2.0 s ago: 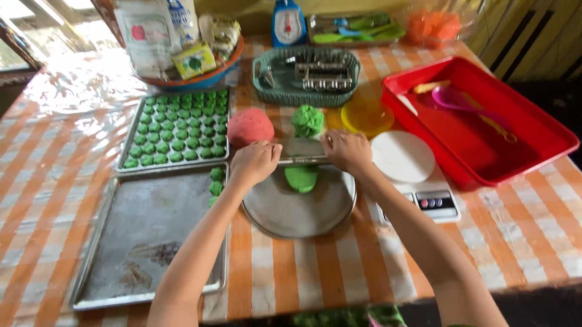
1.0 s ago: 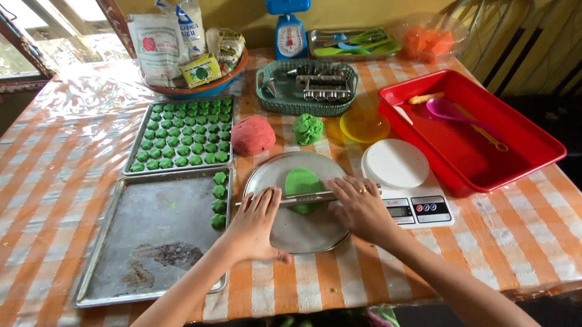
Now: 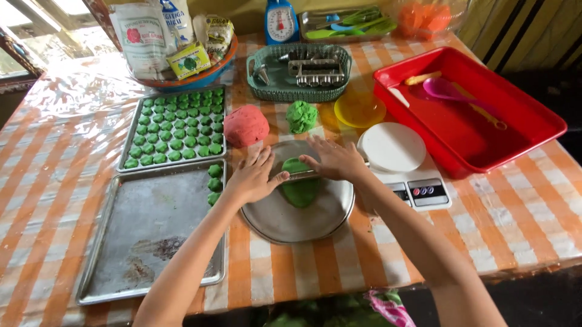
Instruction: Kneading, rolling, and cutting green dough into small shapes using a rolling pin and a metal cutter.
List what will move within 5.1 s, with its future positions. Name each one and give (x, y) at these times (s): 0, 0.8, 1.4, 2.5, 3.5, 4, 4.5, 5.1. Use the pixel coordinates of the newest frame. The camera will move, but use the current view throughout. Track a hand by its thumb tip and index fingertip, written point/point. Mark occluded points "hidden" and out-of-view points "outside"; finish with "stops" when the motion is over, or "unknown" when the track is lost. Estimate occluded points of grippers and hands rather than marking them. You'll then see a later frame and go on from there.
steel rolling pin: (301, 175) (296, 156) (297, 162) (302, 190) (309, 213) (298, 234) stops
flattened green dough: (300, 183) (299, 178) (299, 177) (299, 182) (300, 184) (299, 186) (298, 151) (290, 166)
left hand: (290, 174)/(272, 157) (279, 132)/(259, 153) (278, 149)/(274, 147) (290, 212)/(277, 178) (294, 163)/(297, 149) (300, 171)/(301, 161) (300, 138)/(308, 132) (273, 188)/(259, 161)
right hand: (299, 154)/(305, 139) (305, 125)/(317, 136) (312, 139)/(318, 143) (316, 211)/(322, 171) (349, 224)/(330, 205) (342, 230)/(323, 214) (353, 235)/(322, 218) (354, 241)/(327, 222)

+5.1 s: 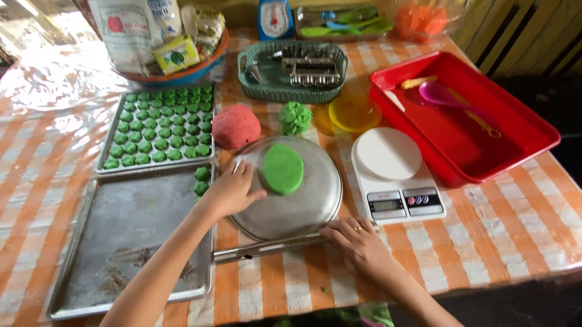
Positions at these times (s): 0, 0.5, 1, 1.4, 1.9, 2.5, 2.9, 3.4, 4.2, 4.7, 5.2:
steel rolling pin: (292, 243) (304, 176) (282, 165) (281, 176) (283, 185) (285, 201) (287, 207) (288, 214) (285, 179) (281, 173) (286, 191)
flattened green dough: (283, 169) (283, 169) (286, 177) (286, 184) (287, 184) (291, 187) stops
left hand: (266, 194)/(251, 165) (223, 179)/(233, 144) (281, 207)/(263, 155) (276, 244)/(266, 174) (274, 253)/(266, 179) (272, 251)/(268, 197) (272, 251)/(270, 206) (274, 255)/(271, 219) (266, 155)/(263, 139) (259, 140)/(253, 132) (272, 185)/(262, 165)
right hand: (349, 250)/(321, 230) (349, 184)/(338, 169) (299, 181)/(299, 157) (310, 228)/(301, 167) (320, 245)/(309, 176) (322, 247)/(322, 185) (327, 243)/(327, 197) (327, 244)/(328, 201) (301, 160)/(308, 135) (304, 142)/(309, 121) (313, 189)/(312, 166)

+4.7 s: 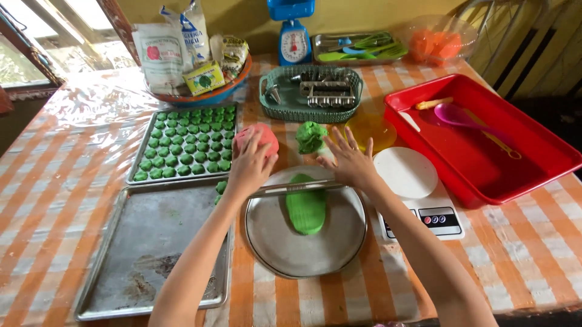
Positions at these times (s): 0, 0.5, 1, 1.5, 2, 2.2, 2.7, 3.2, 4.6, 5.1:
steel rolling pin: (296, 187) (301, 205) (304, 232) (305, 254) (468, 206) (481, 132) (463, 148) (447, 162) stops
flattened green dough: (306, 204) (307, 203) (306, 217) stops
metal cutter with black handle: (330, 98) (330, 98) (330, 98) (330, 98) (330, 98) (330, 98) (330, 98) (324, 98) (306, 197) (305, 205)
left hand: (276, 155)/(270, 148) (287, 198)/(278, 179) (296, 271)/(278, 224) (327, 206)/(320, 175) (338, 220)/(326, 184) (338, 219)/(327, 185) (290, 280)/(300, 241) (290, 278)/(297, 263) (297, 285)/(297, 265) (297, 285)/(298, 263)
right hand: (319, 158)/(324, 138) (327, 204)/(327, 182) (370, 247)/(342, 226) (370, 262)/(345, 239) (511, 253)/(520, 237) (502, 195)/(506, 178) (468, 169)/(461, 166) (348, 94)/(346, 79) (320, 200)/(307, 187) (314, 207)/(306, 195)

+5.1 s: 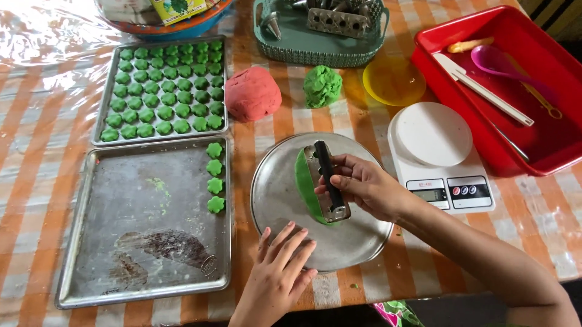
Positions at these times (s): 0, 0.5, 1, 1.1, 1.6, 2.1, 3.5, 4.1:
metal cutter with black handle: (327, 181) (343, 183) (343, 183) (343, 183) (342, 187) (341, 201) (351, 201) (361, 201)
left hand: (314, 268)/(313, 244) (342, 234)/(354, 204) (322, 107)/(335, 89) (332, 126)/(346, 125) (335, 121)/(342, 125) (323, 97)/(328, 106) (344, 135)/(382, 121) (340, 135)/(385, 117)
right hand: (335, 180)/(322, 163) (382, 90)/(374, 93) (378, 125)/(373, 112) (387, 100)/(385, 89) (278, 129)/(295, 135) (297, 125)/(309, 129) (338, 172)/(341, 156) (365, 162)/(363, 144)

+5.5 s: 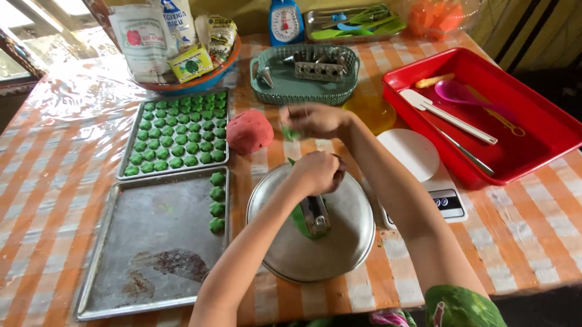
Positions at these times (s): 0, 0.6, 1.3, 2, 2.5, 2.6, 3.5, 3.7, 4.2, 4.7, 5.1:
flattened green dough: (305, 216) (305, 216) (297, 200) (293, 202) (328, 278) (347, 286) (374, 67) hidden hidden hidden hidden
left hand: (336, 171)/(326, 184) (334, 171)/(323, 181) (275, 175)/(302, 145) (279, 188)/(274, 184) (315, 292)/(320, 293) (339, 302)/(341, 302) (285, 156)/(286, 146) (279, 159)/(281, 151) (326, 205)/(315, 168) (325, 210)/(312, 171) (325, 212)/(311, 173)
right hand: (283, 126)/(279, 127) (292, 115)/(294, 98) (319, 201)/(300, 190) (317, 201)/(300, 191) (319, 206)/(300, 192) (321, 206)/(300, 191) (364, 56)/(384, 59) (314, 93)/(303, 94) (339, 184)/(326, 177) (333, 228)/(331, 222) (337, 230)/(337, 221)

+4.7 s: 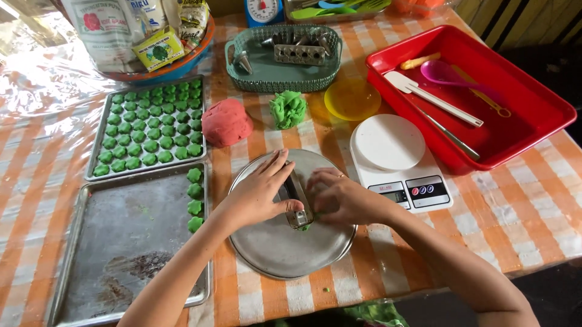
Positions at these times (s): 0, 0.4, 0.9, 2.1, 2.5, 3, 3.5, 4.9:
left hand: (307, 206)/(293, 165) (307, 208)/(292, 167) (305, 208)/(293, 166) (311, 183)/(347, 169) (314, 180)/(335, 173) (315, 182)/(336, 177) (313, 185)/(334, 181) (310, 183)/(342, 169)
right hand: (317, 223)/(315, 217) (322, 224)/(321, 215) (313, 245)/(307, 223) (372, 213)/(365, 217) (323, 250)/(311, 241) (316, 247)/(309, 237) (337, 236)/(329, 231) (335, 219)/(321, 223)

